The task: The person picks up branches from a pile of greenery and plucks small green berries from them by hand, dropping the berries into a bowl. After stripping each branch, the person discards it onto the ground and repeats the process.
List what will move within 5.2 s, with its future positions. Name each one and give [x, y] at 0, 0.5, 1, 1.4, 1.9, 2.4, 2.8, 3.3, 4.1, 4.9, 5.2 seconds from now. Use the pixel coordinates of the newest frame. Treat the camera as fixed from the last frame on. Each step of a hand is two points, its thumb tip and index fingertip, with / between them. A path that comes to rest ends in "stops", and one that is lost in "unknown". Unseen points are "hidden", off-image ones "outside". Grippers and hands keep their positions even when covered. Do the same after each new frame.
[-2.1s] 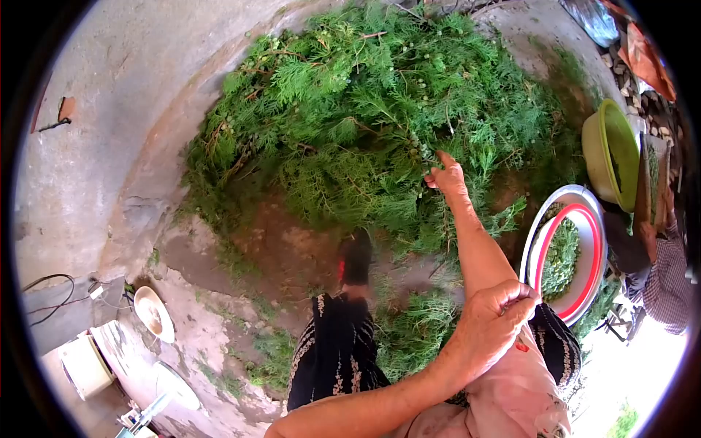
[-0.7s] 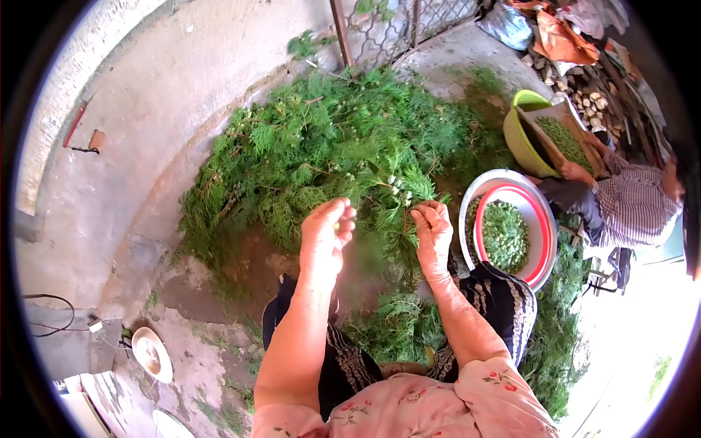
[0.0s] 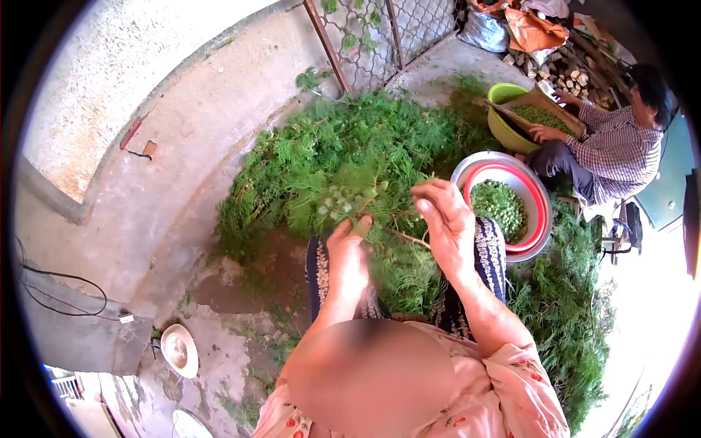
cypress branch with green berries: [356, 206] [361, 212] [395, 214] [382, 205] [381, 199] [390, 181] [390, 185] [369, 201] [364, 219] [362, 226] [362, 226]
left hand: [366, 218]/[360, 214] [369, 225]/[367, 216] [398, 223]/[399, 215] [373, 210]/[371, 206] [378, 211]/[379, 206] [385, 236]/[383, 228] [383, 217]/[393, 209] [379, 213]/[381, 214] [386, 238]/[385, 236] [385, 244]/[379, 240] [389, 243]/[383, 242]
right hand: [423, 203]/[420, 191] [406, 232]/[395, 231] [421, 234]/[408, 230] [467, 208]/[457, 207] [421, 260]/[421, 259] [413, 240]/[417, 251] [404, 250]/[409, 262] [389, 271]/[389, 273] [413, 234]/[417, 239] [417, 229]/[411, 238] [417, 226]/[414, 236]

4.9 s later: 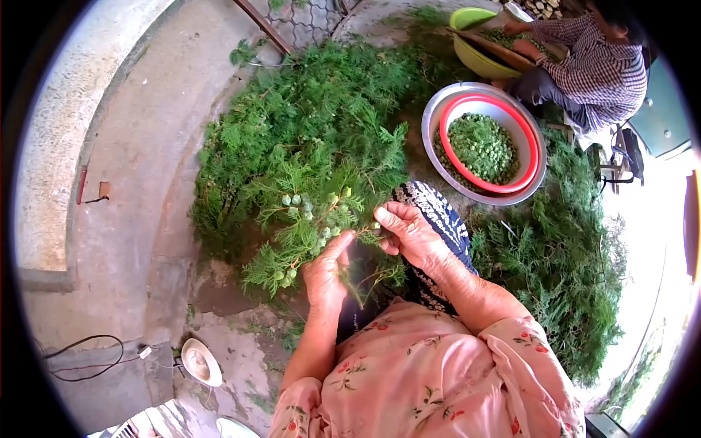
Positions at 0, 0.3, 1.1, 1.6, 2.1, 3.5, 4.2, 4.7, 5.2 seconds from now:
cypress branch with green berries: [312, 219] [313, 218] [308, 218] [311, 221] [321, 217] [332, 213] [333, 211] [325, 214] [322, 213]
left hand: [345, 233]/[338, 228] [350, 231]/[345, 229] [346, 232]/[342, 231] [346, 232]/[345, 234] [354, 229]/[357, 229] [359, 235]/[354, 231] [363, 240]/[358, 235] [357, 236]/[352, 229] [353, 236]/[351, 232]
right hand: [380, 208]/[376, 218] [380, 203]/[380, 214] [367, 212]/[370, 218] [467, 149]/[455, 149] [512, 144]/[498, 139] [361, 224]/[374, 219] [383, 236]/[367, 210] [364, 222]/[356, 218] [378, 210]/[369, 206]

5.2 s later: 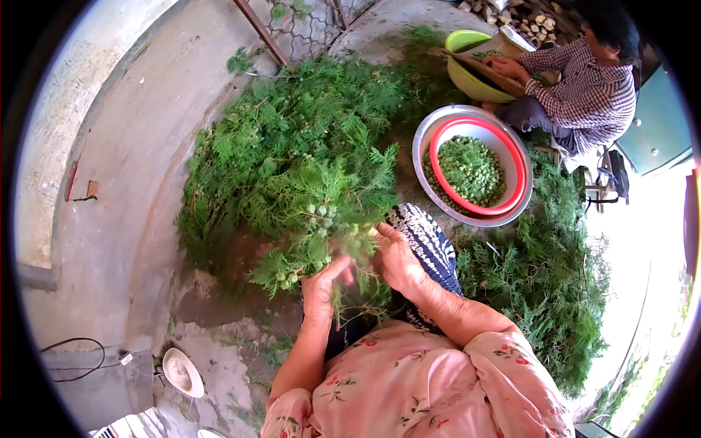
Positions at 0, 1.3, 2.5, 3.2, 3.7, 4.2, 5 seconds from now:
right hand: [371, 232]/[361, 227] [366, 237]/[362, 235] [516, 167]/[500, 162] [358, 251]/[351, 244] [340, 260]/[344, 254] [354, 245]/[351, 250] [336, 256]/[348, 246]

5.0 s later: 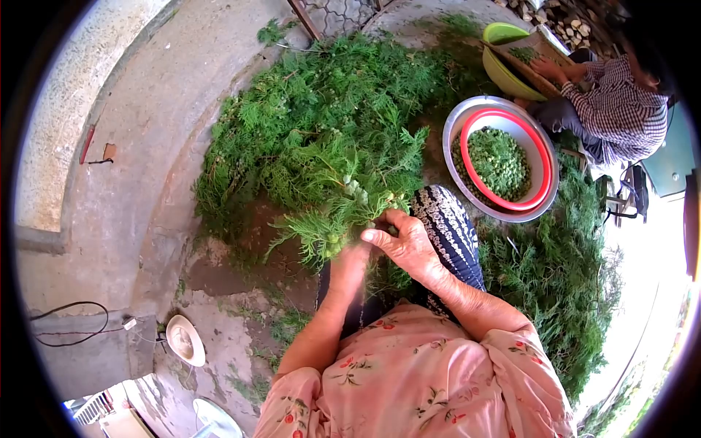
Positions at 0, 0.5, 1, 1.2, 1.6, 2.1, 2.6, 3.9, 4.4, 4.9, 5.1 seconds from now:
cypress branch with green berries: [348, 204] [341, 201] [351, 202] [353, 197] [352, 195] [354, 194] [351, 191] [354, 189] [366, 189] [370, 181] [374, 183]
left hand: [371, 247]/[373, 237] [372, 228]/[373, 222] [369, 230]/[376, 223] [366, 236]/[370, 235] [381, 232]/[376, 221] [380, 226]/[376, 217] [377, 239]/[374, 230] [377, 233]/[376, 229] [374, 229]/[379, 225] [375, 230]/[377, 223] [370, 233]/[375, 227]
right hand: [366, 231]/[377, 223] [383, 238]/[378, 238] [355, 244]/[355, 224] [363, 230]/[365, 214] [386, 204]/[382, 200] [355, 231]/[358, 211] [374, 230]/[369, 222] [377, 237]/[374, 233] [412, 199]/[411, 203] [395, 205]/[407, 186] [403, 197]/[416, 185]

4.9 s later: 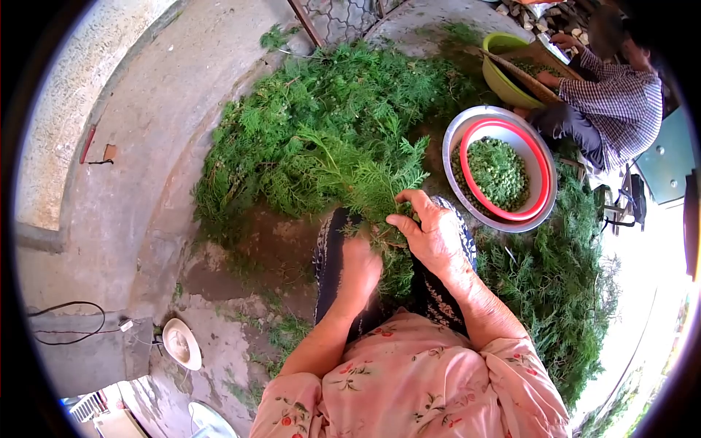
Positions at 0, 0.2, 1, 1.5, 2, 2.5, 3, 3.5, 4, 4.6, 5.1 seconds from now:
cypress branch with green berries: [370, 192] [374, 194] [354, 199] [351, 204] [343, 216] [371, 190] [390, 80] [389, 59] [388, 67] [366, 60] [357, 64]
left hand: [374, 240]/[377, 233] [370, 244]/[375, 237] [378, 241]/[377, 233] [374, 240]/[373, 231] [367, 253]/[370, 244] [405, 248]/[400, 229] [366, 95]/[380, 92] [388, 58]/[386, 65] [391, 79]/[389, 83] [374, 69]/[373, 72] [366, 70]/[367, 77]
right hand: [395, 217]/[408, 199] [404, 209]/[417, 198] [554, 164]/[547, 156] [557, 173]/[548, 169] [473, 161]/[462, 158] [434, 169]/[407, 160] [417, 65]/[412, 60] [408, 53]/[406, 50] [407, 56]/[403, 56] [385, 77]/[388, 59] [375, 78]/[379, 64]

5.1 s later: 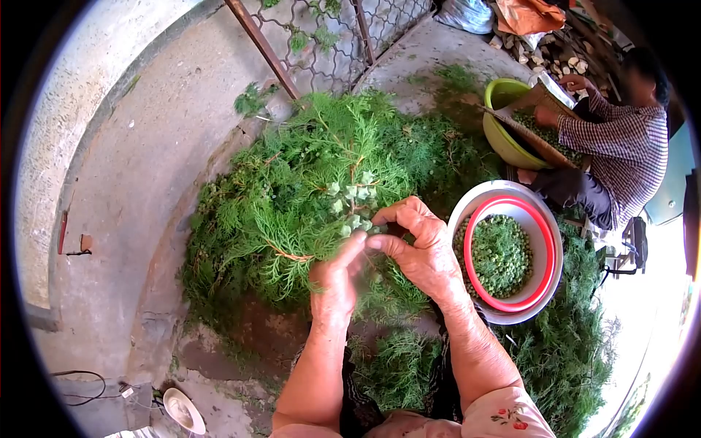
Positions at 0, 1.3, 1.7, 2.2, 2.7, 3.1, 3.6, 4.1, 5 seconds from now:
cypress branch with green berries: [348, 217] [357, 216] [361, 221] [371, 222] [363, 218] [364, 216] [366, 218] [355, 214] [329, 218]
left hand: [362, 236]/[362, 231] [377, 230]/[380, 230] [374, 234]/[375, 232] [385, 240]/[381, 233] [370, 232]/[367, 220] [371, 230]/[372, 221] [375, 227]/[376, 227] [359, 227]/[360, 222] [362, 227]/[354, 215]
right hand: [375, 243]/[380, 219] [380, 240]/[386, 224] [387, 239]/[386, 228] [388, 225]/[384, 227] [398, 219]/[391, 220] [400, 219]/[389, 222] [386, 234]/[387, 230] [419, 222]/[408, 214] [382, 248]/[387, 224]

